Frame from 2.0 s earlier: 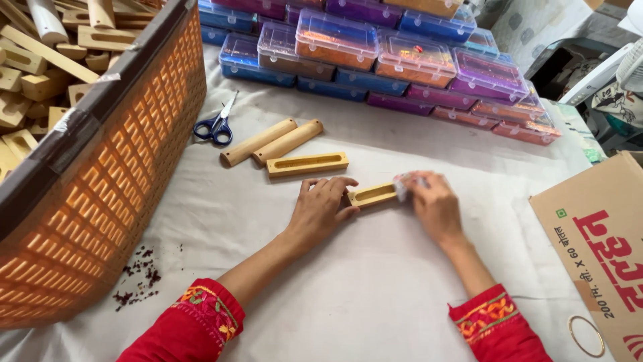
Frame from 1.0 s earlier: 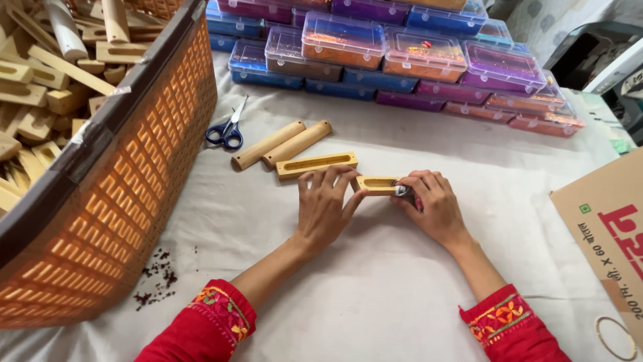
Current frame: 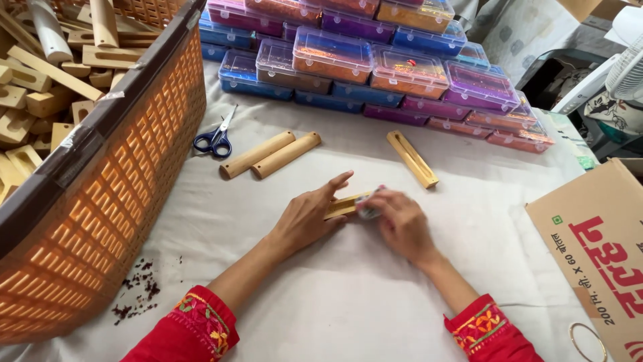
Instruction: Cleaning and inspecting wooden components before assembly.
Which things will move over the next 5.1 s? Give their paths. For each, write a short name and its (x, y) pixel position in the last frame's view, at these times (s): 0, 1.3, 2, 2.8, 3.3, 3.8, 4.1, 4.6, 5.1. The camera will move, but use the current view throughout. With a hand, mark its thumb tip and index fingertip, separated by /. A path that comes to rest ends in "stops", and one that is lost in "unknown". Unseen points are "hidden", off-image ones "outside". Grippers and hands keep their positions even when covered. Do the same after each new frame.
slotted wooden block: (347, 206) (380, 200) (376, 203) (384, 203) (379, 203) stops
small patterned cloth rag: (369, 206) (363, 217) (396, 196) (367, 213) (360, 212) (365, 205) (388, 192) (394, 191) (389, 194)
left hand: (345, 219)/(348, 170) (352, 221)/(344, 207) (355, 226)/(351, 197) (357, 227)/(346, 207) (350, 223)/(338, 207) (341, 219)/(340, 198) (354, 224)/(340, 203) stops
right hand: (389, 209)/(376, 193) (368, 222)/(361, 208) (395, 204)/(392, 193) (368, 225)/(362, 212) (369, 219)/(359, 203) (365, 221)/(349, 206) (396, 203)/(388, 188) (396, 202)/(392, 193) (390, 207)/(386, 198)

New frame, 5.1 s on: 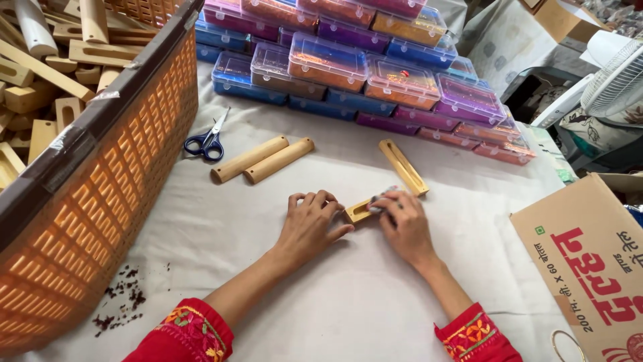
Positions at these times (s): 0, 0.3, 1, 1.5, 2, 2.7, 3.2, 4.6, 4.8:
small patterned cloth rag: (382, 201) (377, 202) (386, 198) (382, 194) (391, 191) (360, 199) (359, 202) (383, 192) (380, 193)
left hand: (350, 230)/(338, 211) (348, 231)/(336, 211) (341, 226)/(334, 208) (342, 219)/(338, 206) (344, 219)/(341, 205) (337, 217)/(336, 206) (338, 219)/(336, 207) (345, 220)/(351, 209) (349, 225)/(343, 211)
right hand: (382, 214)/(379, 204) (377, 217)/(371, 207) (396, 209)/(387, 198) (391, 211)/(380, 192) (393, 206)/(386, 194) (365, 221)/(351, 211) (370, 221)/(354, 207) (376, 212)/(364, 199) (379, 215)/(368, 205)

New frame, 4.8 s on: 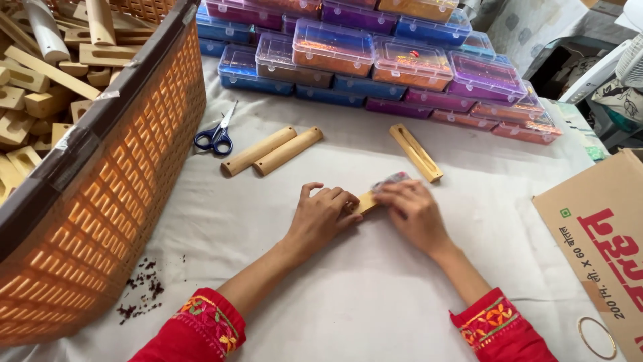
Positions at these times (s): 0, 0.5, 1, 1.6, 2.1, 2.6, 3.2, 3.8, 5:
small patterned cloth rag: (391, 184) (388, 187) (362, 203) (387, 192) (377, 192) (388, 192) (402, 183) (403, 185) (366, 204)
left hand: (359, 218)/(353, 204) (353, 218)/(354, 189) (360, 224)/(352, 186) (356, 219)/(354, 186) (355, 217)/(347, 180) (356, 218)/(347, 182) (357, 218)/(348, 184) (356, 218)/(348, 182) (358, 219)/(350, 188)
right hand: (390, 206)/(378, 197) (390, 208)/(379, 193) (373, 217)/(358, 201) (394, 212)/(379, 191) (391, 214)/(372, 197) (398, 208)/(380, 192) (412, 197)/(394, 180) (414, 198)/(400, 179) (385, 213)/(366, 199)

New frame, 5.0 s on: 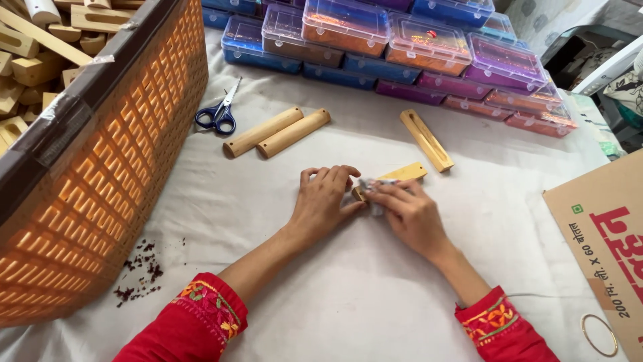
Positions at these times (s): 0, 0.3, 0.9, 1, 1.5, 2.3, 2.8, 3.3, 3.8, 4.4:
small patterned cloth rag: (373, 192) (419, 172) (410, 173) (386, 177) (375, 192) (415, 175) (396, 184) (388, 186) (375, 194) (378, 199)
right hand: (391, 202)/(373, 188) (425, 184)/(413, 166) (422, 182)/(409, 168) (403, 189)/(386, 171) (391, 202)/(374, 184) (421, 187)/(406, 171) (408, 200)/(391, 181) (402, 199)/(382, 185) (381, 210)/(371, 198) (390, 206)/(382, 192)

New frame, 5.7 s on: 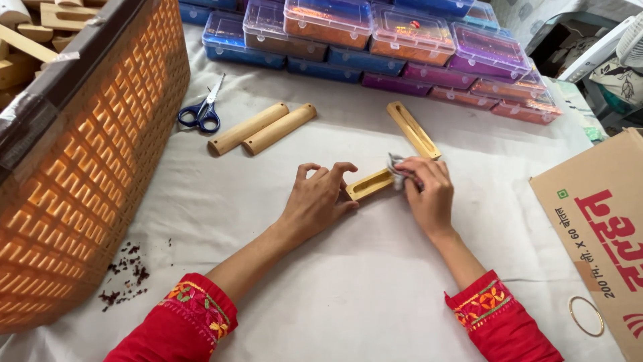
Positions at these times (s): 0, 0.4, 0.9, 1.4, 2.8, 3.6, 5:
small patterned cloth rag: (398, 170) (406, 168) (387, 173) (402, 168) (368, 181) (376, 178) (407, 171)
left hand: (356, 207)/(352, 170) (356, 205)/(350, 164) (354, 205)/(348, 163) (353, 206)/(349, 165) (346, 198)/(346, 174) (350, 186)/(337, 179) (360, 209)/(345, 190)
right hand: (412, 176)/(403, 169) (411, 186)/(394, 167) (397, 192)/(378, 178) (408, 180)/(391, 166) (383, 191)/(367, 175) (386, 193)/(370, 177) (413, 180)/(404, 171)

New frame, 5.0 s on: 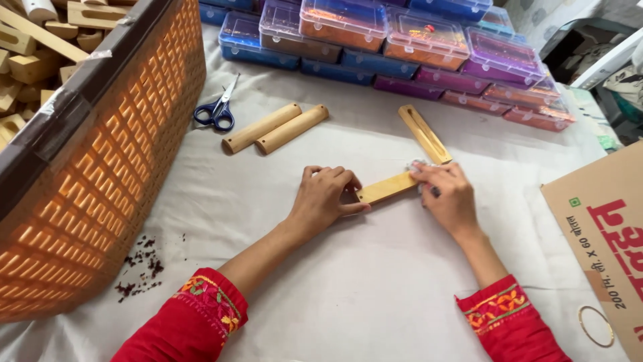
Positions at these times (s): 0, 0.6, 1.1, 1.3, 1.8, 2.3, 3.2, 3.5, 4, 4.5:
small patterned cloth rag: (419, 173) (413, 176) (423, 174) (386, 187) (394, 184) (409, 168) (426, 167) (388, 188) (386, 190) (403, 175)
left hand: (371, 209)/(356, 189) (370, 215)/(355, 193) (370, 213)/(355, 194) (367, 212)/(357, 192) (368, 208)/(355, 192) (357, 191)/(356, 181) (360, 197)/(354, 184) (369, 209)/(362, 192) stops
right hand: (425, 182)/(416, 173) (419, 189)/(410, 172) (420, 184)/(413, 172) (390, 202)/(379, 188) (400, 197)/(390, 188) (413, 182)/(404, 170) (420, 180)/(411, 170) (397, 187)/(391, 174) (388, 196)/(381, 189) (408, 184)/(404, 172)

